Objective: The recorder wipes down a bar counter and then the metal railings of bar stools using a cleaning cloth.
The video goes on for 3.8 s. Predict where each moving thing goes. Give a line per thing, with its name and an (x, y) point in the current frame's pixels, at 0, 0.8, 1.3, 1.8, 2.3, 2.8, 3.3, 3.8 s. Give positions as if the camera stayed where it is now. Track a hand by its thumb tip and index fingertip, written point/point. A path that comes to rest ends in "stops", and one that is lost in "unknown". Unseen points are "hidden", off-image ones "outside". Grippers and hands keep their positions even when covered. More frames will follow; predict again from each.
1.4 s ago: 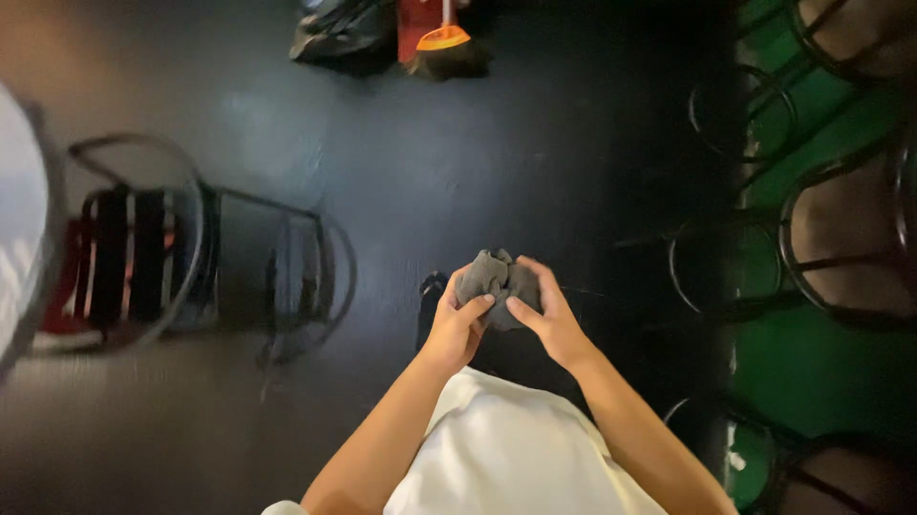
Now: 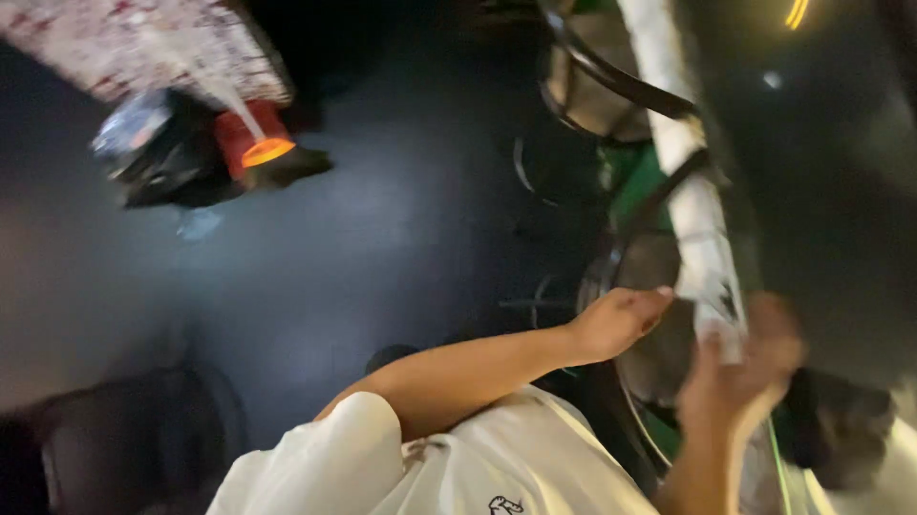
left hand: (666, 297)/(645, 332) (356, 250)/(377, 243) (296, 294)/(270, 268) (171, 436)/(194, 421) (120, 473)/(143, 458) outside/(55, 508) outside outside
right hand: (712, 325)/(761, 304) (363, 253)/(343, 221) (298, 257)/(281, 278) (199, 363)/(201, 365) (157, 433)/(150, 426) outside outside outside

